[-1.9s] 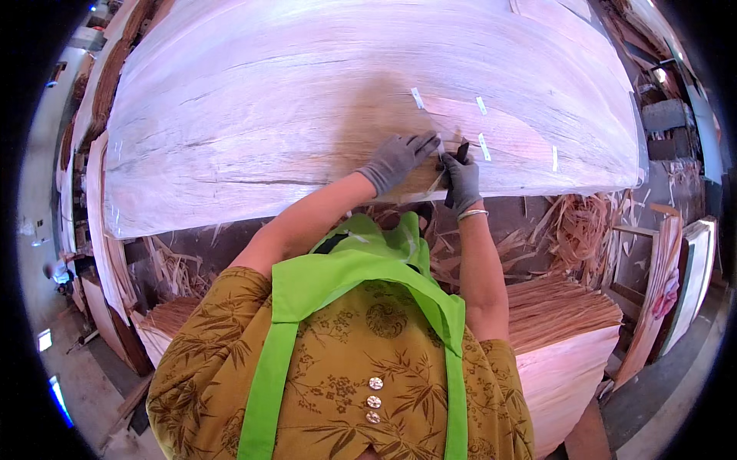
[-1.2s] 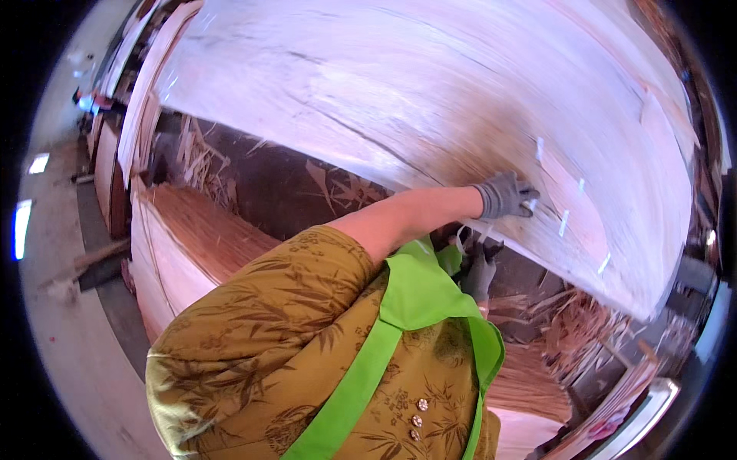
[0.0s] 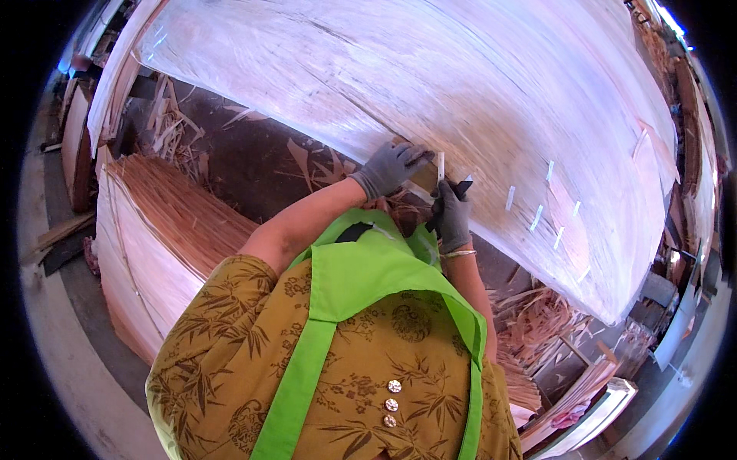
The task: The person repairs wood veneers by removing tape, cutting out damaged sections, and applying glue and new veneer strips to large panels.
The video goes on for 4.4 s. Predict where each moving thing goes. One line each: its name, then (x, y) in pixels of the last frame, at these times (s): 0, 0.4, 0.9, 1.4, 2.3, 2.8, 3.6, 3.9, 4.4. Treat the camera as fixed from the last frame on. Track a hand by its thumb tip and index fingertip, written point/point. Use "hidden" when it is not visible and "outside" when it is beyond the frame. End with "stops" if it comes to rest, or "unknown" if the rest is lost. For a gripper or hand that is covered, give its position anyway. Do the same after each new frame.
black utility knife: (458, 190) (452, 180) (474, 194) (465, 215) (392, 131) (356, 102) (362, 80) (382, 62) (382, 141)
long white tape strip: (441, 168) (432, 178) (431, 205) (453, 199) (369, 144) (332, 126) (329, 109) (337, 103) (376, 118)
left hand: (414, 170)/(425, 156) (415, 175)/(435, 160) (421, 177)/(440, 166) (459, 185)/(476, 174) (353, 125)/(372, 118) (315, 105)/(327, 80) (308, 67)/(315, 46) (349, 53)/(358, 48) (297, 63)/(300, 44)
right hand: (442, 181)/(437, 187) (438, 173)/(436, 178) (462, 186)/(456, 189) (456, 202)/(452, 205) (376, 124)/(376, 129) (341, 103)/(342, 108) (352, 75)/(349, 82) (367, 55)/(369, 61) (357, 134)/(362, 129)

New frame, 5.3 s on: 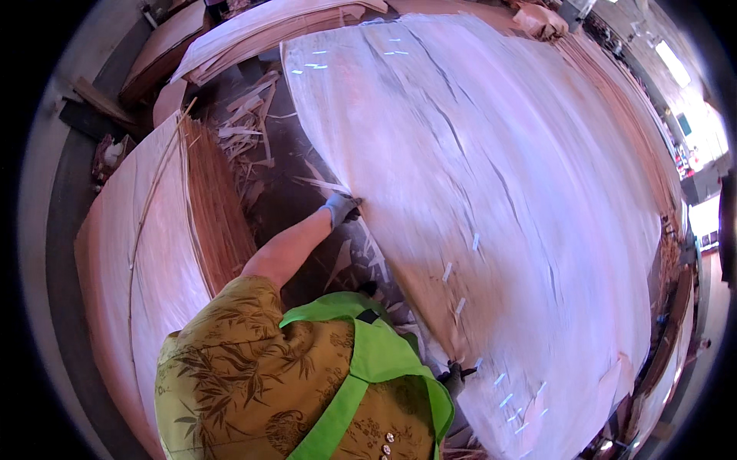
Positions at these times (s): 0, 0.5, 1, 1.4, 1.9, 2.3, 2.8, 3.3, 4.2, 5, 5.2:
black utility knife: (463, 373) (447, 399) (436, 361) (414, 189) (413, 185) (390, 178) (396, 87) (377, 102) (410, 150) (475, 267) (472, 269)
long white tape strip: hidden hidden hidden (394, 200) (382, 208) (367, 188) (365, 93) (356, 100) (402, 139) (466, 253) (463, 259)
large pale veneer sheet: (507, 213) (479, 222) (465, 199) (451, 238) stops
left hand: (363, 198)/(360, 207) (313, 268)/(321, 250) (370, 212)/(375, 188) (381, 162)/(393, 151) (388, 174)/(403, 174) (391, 171)/(405, 169) (371, 79)/(380, 76) (371, 86)/(382, 85) (411, 127)/(424, 130) (462, 239)/(479, 240) (458, 242)/(471, 248)
right hand: (457, 364)/(453, 365) (435, 391)/(435, 389) (428, 351)/(425, 352) (406, 182)/(402, 185) (403, 179)/(399, 183) (383, 173)/(379, 177) (389, 81)/(386, 85) (371, 95)/(367, 98) (407, 139)/(402, 142) (469, 255)/(467, 259) (468, 257)/(465, 261)

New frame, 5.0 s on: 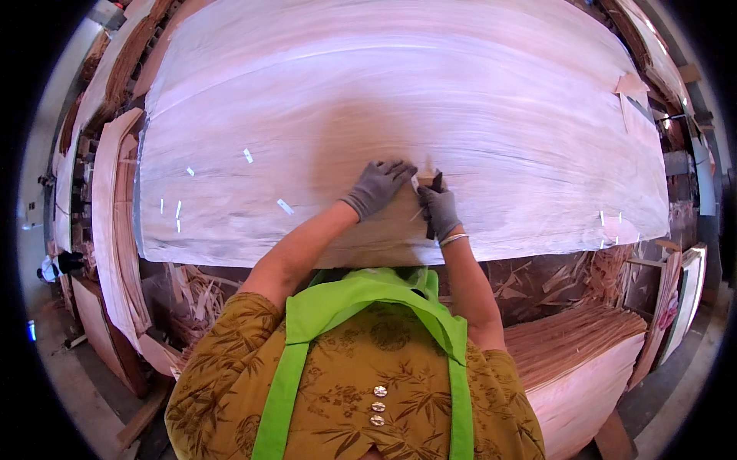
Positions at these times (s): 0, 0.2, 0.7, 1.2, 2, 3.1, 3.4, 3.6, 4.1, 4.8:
black utility knife: (435, 187) (435, 191) (496, 163) (471, 187) (566, 184) (579, 275) (593, 278) (610, 263) (639, 239) (639, 249)
long white tape strip: (416, 189) (419, 196) (481, 156) (459, 178) (560, 170) hidden hidden hidden hidden hidden
large pale veneer sheet: (391, 132) (391, 132) (391, 132) (391, 132) (391, 132) (509, 147) (522, 149) (522, 149) (559, 145) (558, 149)
left hand: (399, 185)/(410, 169) (399, 190)/(414, 180) (449, 164)/(464, 148) (463, 164)/(473, 157) (548, 179)/(558, 166) (463, 253)/(468, 258) (503, 279)/(503, 275) (527, 261)/(531, 261) (540, 240)/(544, 244) (531, 251)/(533, 259)
right hand: (419, 186)/(422, 190) (421, 188)/(422, 193) (484, 158)/(481, 165) (462, 184)/(460, 187) (562, 187)/(565, 186) (575, 267)/(571, 269) (589, 273)/(586, 272) (609, 258)/(602, 259) (640, 231)/(633, 237) (638, 241)/(635, 246)

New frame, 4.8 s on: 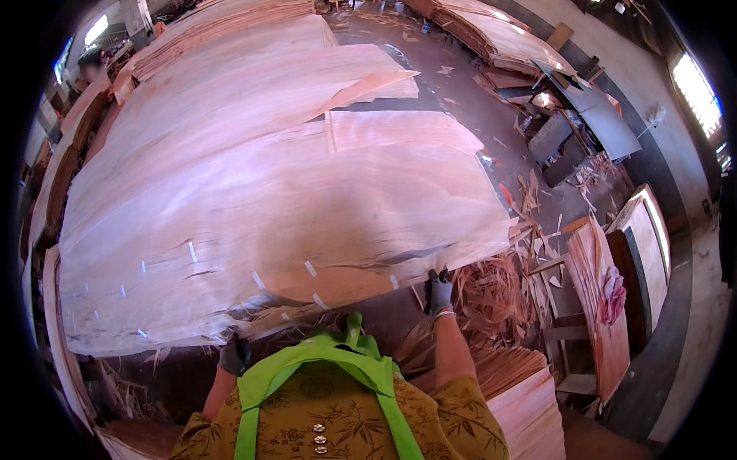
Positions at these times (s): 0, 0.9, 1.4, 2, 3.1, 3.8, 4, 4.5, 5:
black utility knife: (442, 277) (500, 254) (511, 240) (522, 277) (496, 241) (498, 257) (491, 256) (468, 263) (467, 264)
large pale veneer sheet: (271, 219) (295, 212) (293, 220) (308, 231) (308, 226) (297, 232) (293, 227) (277, 212) (300, 196)
left hand: (233, 332)/(238, 339) (316, 320)/(299, 302) (388, 257)/(385, 234) (394, 298)/(392, 281) (322, 293)/(328, 298) (329, 301)/(334, 313) (337, 285)/(337, 298) (336, 156)/(330, 146) (333, 152)/(332, 152)
right hand: (433, 269)/(431, 278) (490, 246)/(495, 241) (500, 238)/(502, 241) (511, 277)/(515, 279) (487, 237)/(486, 242) (490, 251)/(486, 254) (486, 252)/(481, 257) (456, 257)/(455, 262) (454, 260)/(453, 265)

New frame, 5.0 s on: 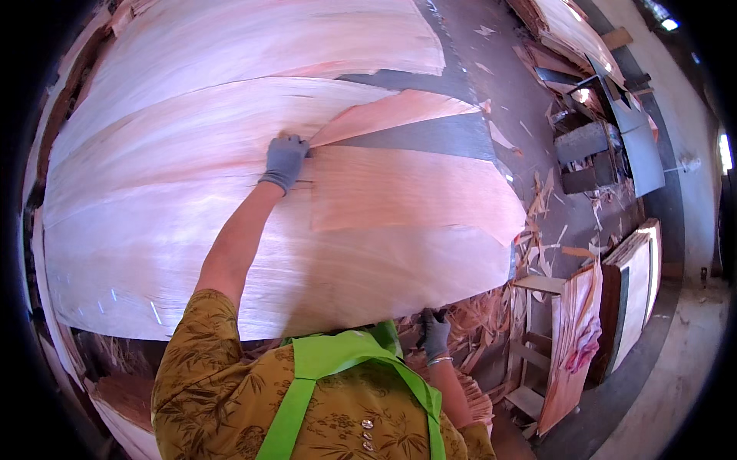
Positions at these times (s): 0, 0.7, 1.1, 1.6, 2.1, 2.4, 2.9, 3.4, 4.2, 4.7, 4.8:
black utility knife: (440, 316) hidden hidden (411, 323) (412, 315) (422, 280) (376, 157) (389, 169) (627, 332) (713, 308) hidden
large pale veneer sheet: (253, 213) (198, 252) (194, 255) (235, 222) (216, 225) (216, 225) (216, 225) (216, 225) (239, 218) (251, 210) (246, 206)
pink rectangular veneer patch: (415, 190) (415, 190) (415, 190) (415, 190) (415, 190) (415, 190) (362, 180) (369, 191) (595, 236) (631, 261) (622, 255)
left hand: (302, 150)/(301, 149) (182, 212)/(171, 200) (170, 185)/(171, 179) (167, 185)/(169, 182) (161, 180)/(166, 171) (247, 167)/(244, 152) (250, 168)/(248, 153) (251, 168)/(248, 154) (318, 140)/(311, 131) (344, 169)/(346, 152) (345, 167)/(346, 150)
right hand: (427, 308)/(425, 313) (405, 313)/(403, 317) (411, 314)/(410, 319) (398, 316)/(395, 323) (407, 311)/(404, 310) (415, 277)/(421, 267) (386, 161)/(384, 142) (398, 175)/(397, 167) (616, 318)/(613, 324) (694, 301)/(701, 278) (702, 276)/(710, 247)

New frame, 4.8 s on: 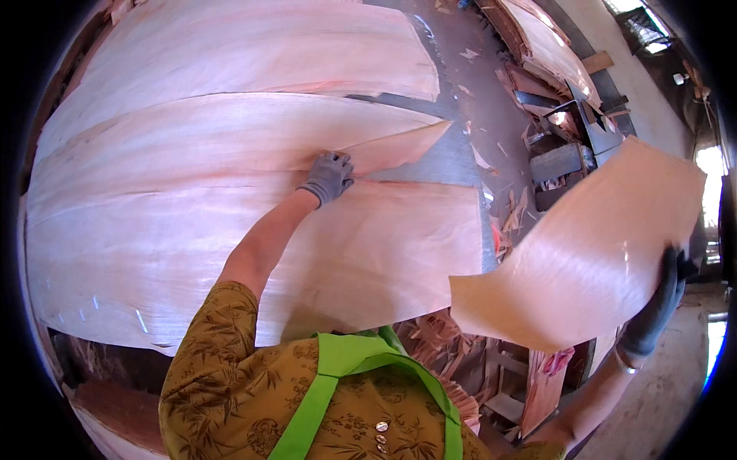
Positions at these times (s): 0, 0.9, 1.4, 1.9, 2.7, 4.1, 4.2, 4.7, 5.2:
black utility knife: (686, 268) (620, 74) (584, 115) (460, 170) (471, 187) (475, 180) (475, 172) (441, 151) (475, 156)
large pale veneer sheet: (248, 213) (313, 212) stops
pink rectangular veneer patch: (593, 255) (531, 37) (559, 55) (414, 106) (383, 153) (383, 160) stops
left hand: (348, 181)/(350, 165) (417, 185)/(388, 133) (338, 42)/(357, 18) (272, 102)/(285, 89) (266, 160)/(271, 149) (258, 165)/(267, 145) (257, 161)/(264, 138) (369, 172)/(369, 149) (329, 156)/(319, 137)
right hand: (662, 266)/(668, 244) (629, 44)/(624, 40) (603, 87)/(598, 87) (466, 144)/(465, 149) (470, 167)/(470, 172) (467, 182)/(469, 184) (469, 175)/(472, 175) (440, 155)/(443, 141) (466, 159)/(465, 156)

